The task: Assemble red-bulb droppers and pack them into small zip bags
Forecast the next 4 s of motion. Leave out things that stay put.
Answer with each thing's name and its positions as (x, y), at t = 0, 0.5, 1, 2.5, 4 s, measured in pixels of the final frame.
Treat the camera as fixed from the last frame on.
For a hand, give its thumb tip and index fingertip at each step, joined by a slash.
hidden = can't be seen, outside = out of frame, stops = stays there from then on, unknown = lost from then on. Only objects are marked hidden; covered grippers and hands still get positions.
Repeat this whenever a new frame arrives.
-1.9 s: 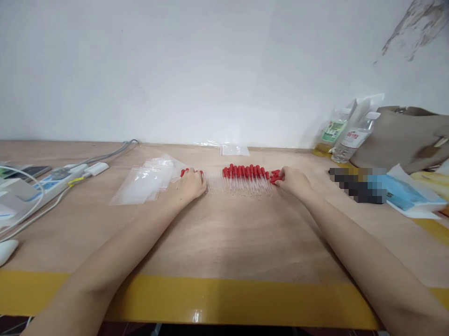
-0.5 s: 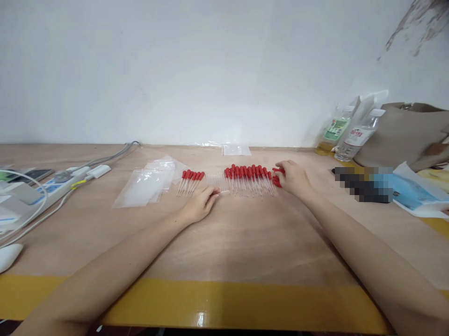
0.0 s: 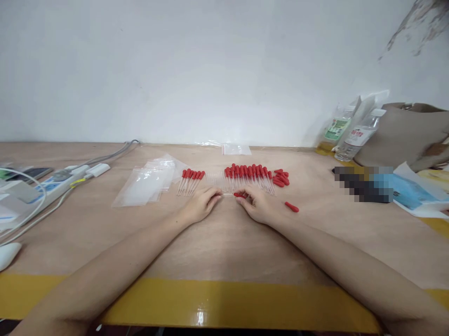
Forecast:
red rubber bulb: (239, 194) (239, 196) (241, 198) (202, 173) (203, 173)
clear dropper tube: (224, 194) (225, 195) (228, 199) (199, 181) (199, 184)
red rubber bulb: (292, 207) (292, 207) (292, 207) (280, 211) (240, 197)
left hand: (220, 196)/(223, 196) (221, 198)/(224, 197) (223, 202)/(227, 204) (199, 179)/(200, 179) (218, 198)/(223, 194)
right hand: (241, 198)/(235, 195) (240, 199)/(234, 196) (239, 200)/(235, 201) (271, 206)/(278, 208) (240, 200)/(235, 198)

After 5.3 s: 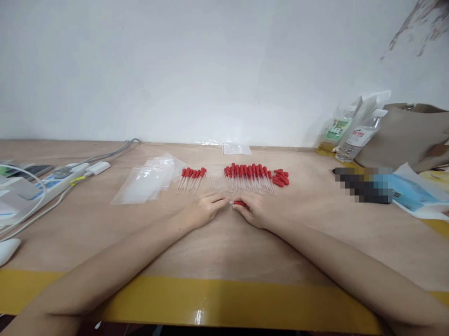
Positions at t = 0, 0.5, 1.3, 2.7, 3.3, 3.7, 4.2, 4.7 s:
red rubber bulb: (239, 203) (201, 163) (205, 172) stops
clear dropper tube: (226, 202) (194, 173) hidden (200, 184) (200, 184) (200, 184) (200, 184) hidden
red rubber bulb: hidden hidden (286, 172) (237, 195) (237, 202) (237, 201) (192, 166) hidden
clear dropper tube: hidden hidden (212, 182) (223, 195) (224, 201) (224, 200) (186, 177) hidden
left hand: (223, 204)/(232, 202) (194, 176)/(196, 173) (210, 179)/(202, 178) (215, 198)/(223, 195) (215, 203)/(227, 200) (218, 202)/(228, 201) (189, 175)/(189, 173) (207, 179)/(203, 182)
right hand: (234, 205)/(235, 207) (257, 183)/(257, 176) (282, 176)/(284, 177) (236, 198)/(230, 195) (233, 204)/(232, 205) (231, 204)/(229, 204) (268, 178)/(267, 173) (280, 182)/(284, 183)

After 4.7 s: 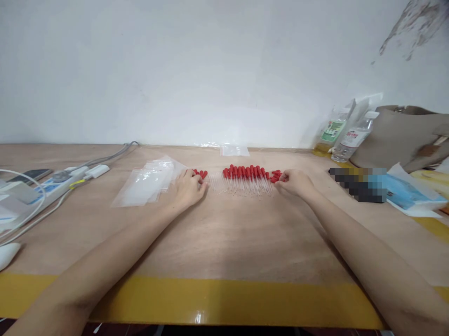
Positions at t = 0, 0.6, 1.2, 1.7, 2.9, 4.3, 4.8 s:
red rubber bulb: hidden (277, 175) (272, 164) (243, 195) (238, 201) (208, 174) (208, 174)
clear dropper tube: hidden (214, 183) (216, 190) (225, 195) (225, 200) (204, 182) hidden
left hand: (207, 181)/(202, 184) (211, 177)/(203, 177) (217, 191)/(216, 191) (219, 199)/(223, 198) (221, 202)/(226, 204) (208, 175)/(207, 177) (214, 180)/(206, 178)
right hand: (278, 184)/(282, 184) (277, 181)/(277, 183) (272, 168)/(275, 161) (241, 198)/(245, 194) (233, 202)/(232, 204) (277, 174)/(275, 175) (275, 177)/(274, 175)

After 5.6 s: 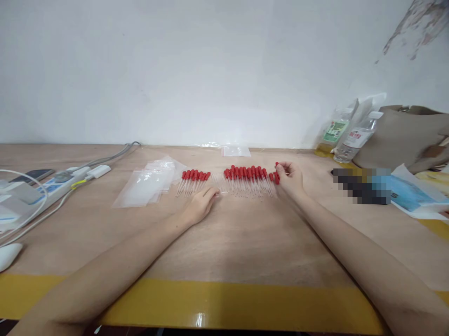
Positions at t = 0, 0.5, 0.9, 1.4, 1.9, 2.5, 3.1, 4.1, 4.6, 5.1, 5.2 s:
red rubber bulb: (278, 166) (238, 196) (239, 197) (239, 201) (236, 201) (209, 172) stops
clear dropper tube: (220, 193) (224, 195) (226, 196) (226, 201) (224, 201) (204, 180) hidden hidden hidden hidden hidden
red rubber bulb: hidden hidden hidden hidden hidden hidden (280, 179) (243, 191) (238, 195) stops
clear dropper tube: hidden hidden hidden hidden hidden hidden (219, 185) (223, 191) (225, 193) (227, 197) (227, 198)
left hand: (216, 196)/(219, 195) (220, 198)/(222, 197) (222, 200)/(225, 201) (221, 202)/(225, 204) (226, 202)/(225, 206) (206, 181)/(208, 183) (217, 180)/(209, 179) (218, 194)/(221, 193) (219, 196)/(224, 195) (217, 199)/(227, 197) (217, 199)/(228, 198)
right hand: (277, 165)/(276, 166) (237, 198)/(232, 195) (237, 199)/(234, 198) (235, 203)/(233, 203) (231, 202)/(229, 203) (273, 178)/(272, 177) (277, 182)/(273, 179) (243, 196)/(241, 188) (238, 200)/(233, 194) (237, 199)/(234, 199) (237, 199)/(234, 200)

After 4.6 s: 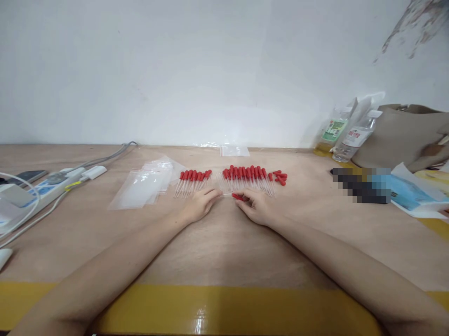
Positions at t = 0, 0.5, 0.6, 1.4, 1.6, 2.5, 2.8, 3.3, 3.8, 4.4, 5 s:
red rubber bulb: (238, 196) (239, 197) (239, 198) (239, 204) (239, 204) (203, 170) hidden hidden hidden hidden hidden
red rubber bulb: hidden hidden hidden hidden hidden hidden (286, 178) (284, 178) (245, 192) (239, 196) (241, 202)
clear dropper tube: hidden hidden hidden hidden hidden hidden hidden (216, 174) (225, 194) (226, 196) (227, 201)
left hand: (218, 197)/(223, 195) (216, 200)/(227, 198) (216, 200)/(227, 198) (219, 203)/(230, 202) (220, 203)/(230, 202) (204, 176)/(198, 176) (216, 180)/(209, 179) (214, 175)/(210, 180) (216, 198)/(223, 194) (217, 200)/(226, 195) (218, 203)/(229, 200)
right hand: (238, 201)/(232, 195) (237, 200)/(233, 200) (237, 200)/(233, 201) (233, 206)/(232, 206) (233, 206)/(231, 205) (279, 179)/(279, 182) (281, 180)/(282, 183) (280, 178)/(281, 180) (246, 195)/(240, 190) (237, 199)/(232, 197) (236, 204)/(235, 204)

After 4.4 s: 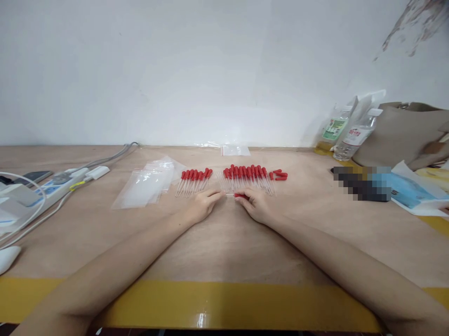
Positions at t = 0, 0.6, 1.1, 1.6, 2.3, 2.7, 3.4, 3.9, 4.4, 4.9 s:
red rubber bulb: (240, 195) (241, 200) (240, 201) (226, 179) hidden hidden hidden hidden hidden hidden
clear dropper tube: (227, 195) (228, 199) (227, 199) (217, 186) hidden hidden hidden hidden hidden hidden
red rubber bulb: hidden hidden hidden hidden (281, 177) (279, 175) (253, 184) (239, 196) (238, 200) (238, 202)
clear dropper tube: hidden hidden hidden hidden hidden (222, 183) (221, 192) (226, 197) (226, 200) (227, 201)
left hand: (218, 198)/(227, 194) (219, 201)/(230, 198) (221, 202)/(230, 199) (217, 189)/(220, 187) (222, 177)/(213, 178) (219, 179)/(216, 182) (215, 194)/(217, 194) (221, 199)/(224, 198) (218, 202)/(226, 203) (220, 204)/(225, 204)
right hand: (238, 197)/(233, 196) (236, 202)/(235, 203) (235, 203)/(233, 203) (253, 183)/(252, 176) (280, 179)/(277, 177) (279, 179)/(278, 179) (251, 186)/(248, 182) (238, 199)/(233, 197) (238, 201)/(234, 202) (235, 205)/(234, 204)

